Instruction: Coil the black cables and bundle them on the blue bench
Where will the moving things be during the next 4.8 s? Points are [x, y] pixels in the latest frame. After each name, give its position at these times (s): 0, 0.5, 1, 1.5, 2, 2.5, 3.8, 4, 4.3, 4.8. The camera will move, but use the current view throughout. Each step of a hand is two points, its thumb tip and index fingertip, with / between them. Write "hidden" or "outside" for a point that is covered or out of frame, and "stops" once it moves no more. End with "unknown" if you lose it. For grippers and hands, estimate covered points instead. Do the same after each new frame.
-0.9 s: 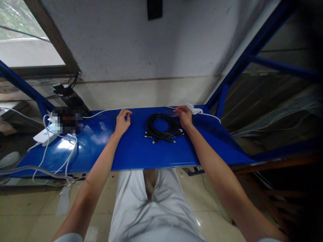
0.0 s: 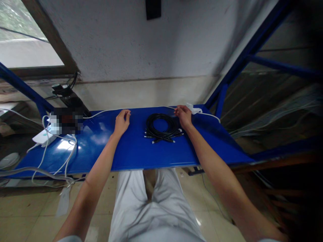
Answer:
coiled black cable: hidden hidden hidden hidden [172, 122] [171, 121] [127, 129] [128, 131] [129, 130] [130, 133]
pile of black cable coils: [161, 126] [161, 126] [162, 126] [172, 124] stops
left hand: [130, 113]/[131, 112] [131, 113]/[131, 115] [132, 115]/[132, 114] [132, 116]/[133, 115] [132, 116]/[133, 115] [132, 116]/[133, 116] [124, 113]/[128, 111] [129, 118]/[129, 116] [132, 119]/[132, 117] [134, 120]/[135, 120]
right hand: [177, 105]/[178, 107] [175, 105]/[174, 109] [153, 142]/[155, 130] [168, 138]/[169, 125] [179, 133]/[176, 130] [177, 130]/[176, 127] [131, 139]/[130, 136] [131, 144]/[128, 139] [132, 144]/[130, 142] [132, 147]/[135, 145]

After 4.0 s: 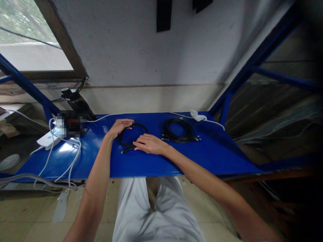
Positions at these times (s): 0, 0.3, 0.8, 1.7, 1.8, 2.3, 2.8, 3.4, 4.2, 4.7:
coiled black cable: [133, 136] [135, 136] [135, 138] [139, 142] stops
left hand: [134, 123]/[134, 121] [138, 124]/[137, 122] [139, 126]/[139, 125] [140, 127]/[142, 128] [140, 127]/[142, 128] [142, 126]/[142, 128] [143, 126]/[142, 127] [141, 124]/[140, 126] [140, 126]/[138, 127] [137, 120]/[135, 120]
right hand: [136, 149]/[134, 144] [137, 150]/[136, 148] [138, 153]/[140, 151] [140, 129]/[141, 131] [140, 130]/[140, 131] [141, 127]/[142, 129] [140, 131]/[143, 128] [141, 131]/[142, 129] [142, 130]/[143, 128] [144, 127]/[141, 126]

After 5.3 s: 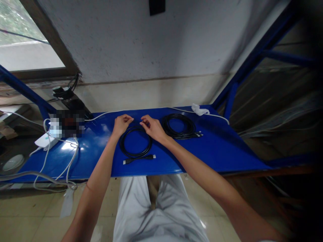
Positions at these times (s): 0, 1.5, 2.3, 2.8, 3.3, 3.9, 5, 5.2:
left hand: [134, 118]/[133, 119] [134, 117]/[135, 118] [142, 121]/[144, 119] [141, 119]/[141, 117] [140, 119]/[140, 117] [140, 119]/[139, 116] [133, 121]/[132, 120] [133, 122]/[132, 120]

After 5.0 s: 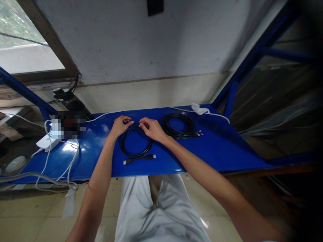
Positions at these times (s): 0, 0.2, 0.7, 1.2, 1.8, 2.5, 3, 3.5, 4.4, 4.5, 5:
coiled black cable: hidden hidden hidden [177, 125] [179, 98] [135, 125] [136, 132] [137, 137] [138, 139] stops
left hand: [133, 122]/[132, 120] [133, 123]/[132, 120] [122, 117]/[122, 117] [134, 119]/[135, 117] [144, 125]/[145, 125] [134, 115]/[134, 113] [138, 120]/[137, 117] [140, 126]/[140, 122] [144, 121]/[144, 121] [145, 123]/[145, 123] [145, 124]/[145, 124]
right hand: [142, 125]/[139, 123] [141, 126]/[138, 124] [161, 125]/[159, 119] [182, 133]/[178, 129] [185, 105]/[180, 100] [140, 140]/[134, 137] [137, 147]/[134, 144] [138, 146]/[140, 149] [144, 125]/[144, 126] stops

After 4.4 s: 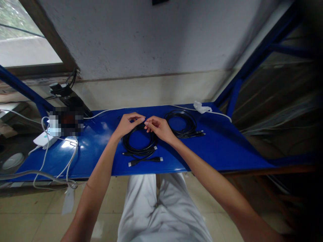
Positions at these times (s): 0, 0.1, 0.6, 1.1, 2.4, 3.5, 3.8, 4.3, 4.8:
left hand: [145, 119]/[145, 119] [146, 121]/[146, 121] [147, 122]/[146, 122] [147, 123]/[143, 121] [147, 125]/[146, 120] [146, 122]/[144, 121] [131, 115]/[130, 115] [122, 115]/[122, 115] [128, 116]/[129, 115]
right hand: [145, 123]/[146, 124] [145, 123]/[145, 124] [145, 123]/[147, 123] [145, 125]/[147, 125] [146, 125]/[150, 124] [147, 123]/[148, 124] [149, 120]/[150, 121] [175, 124]/[174, 121] [180, 133]/[178, 131]

